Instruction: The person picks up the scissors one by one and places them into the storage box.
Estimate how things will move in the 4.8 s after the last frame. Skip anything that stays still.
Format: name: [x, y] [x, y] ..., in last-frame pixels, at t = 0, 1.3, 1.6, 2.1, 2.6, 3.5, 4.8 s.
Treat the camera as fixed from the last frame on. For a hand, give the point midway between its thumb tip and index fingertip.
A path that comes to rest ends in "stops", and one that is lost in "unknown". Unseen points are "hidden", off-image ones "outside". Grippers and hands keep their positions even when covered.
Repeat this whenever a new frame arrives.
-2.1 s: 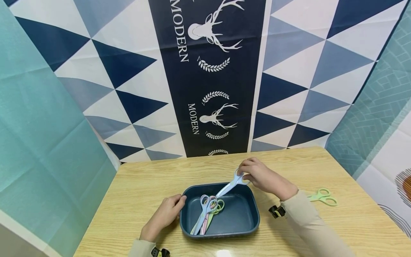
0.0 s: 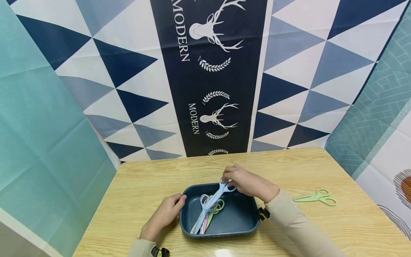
light blue scissors: [219, 193] [210, 207] [209, 210] [211, 213] [213, 215] [216, 219] [216, 219]
right hand: [232, 185] [220, 199] [220, 200] [223, 203] [225, 206] [219, 196] [265, 170]

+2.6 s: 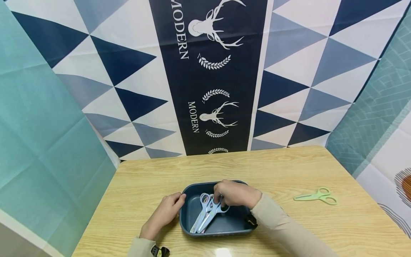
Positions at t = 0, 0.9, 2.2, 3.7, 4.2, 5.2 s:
right hand: [225, 205] [219, 195] [265, 169] [314, 174] [320, 178] [333, 186]

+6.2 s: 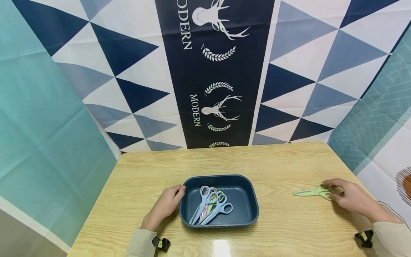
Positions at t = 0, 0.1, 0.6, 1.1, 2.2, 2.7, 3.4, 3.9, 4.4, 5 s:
light green scissors: [315, 192] [316, 192] [316, 192] [316, 193] [312, 189] [307, 187] [299, 181] [294, 179] [288, 175] [284, 171]
right hand: [332, 190] [331, 191] [330, 192] [330, 193] [327, 190] [320, 186] [313, 180] [307, 177] [301, 173] [298, 168]

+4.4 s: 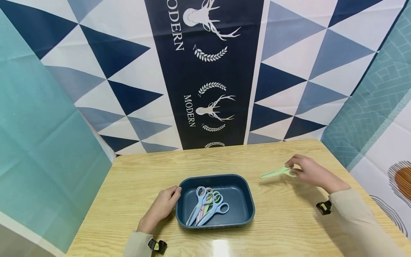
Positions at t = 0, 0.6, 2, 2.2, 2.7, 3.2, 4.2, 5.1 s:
light green scissors: [281, 171] [277, 168] [263, 162] [260, 161] [254, 161] [250, 161] [242, 161] [241, 162]
right hand: [295, 169] [292, 165] [276, 158] [273, 158] [268, 157] [264, 158] [256, 158] [255, 160]

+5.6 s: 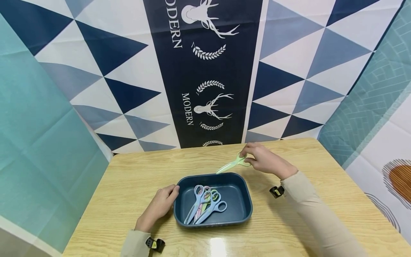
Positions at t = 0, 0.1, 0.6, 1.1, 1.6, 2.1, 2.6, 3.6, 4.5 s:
light green scissors: [235, 163] [235, 163] [231, 165] [228, 166] [224, 172] [219, 173] [215, 176] [207, 180] [201, 187]
right hand: [249, 160] [248, 160] [245, 161] [242, 163] [238, 167] [234, 168] [229, 170] [220, 173] [214, 178]

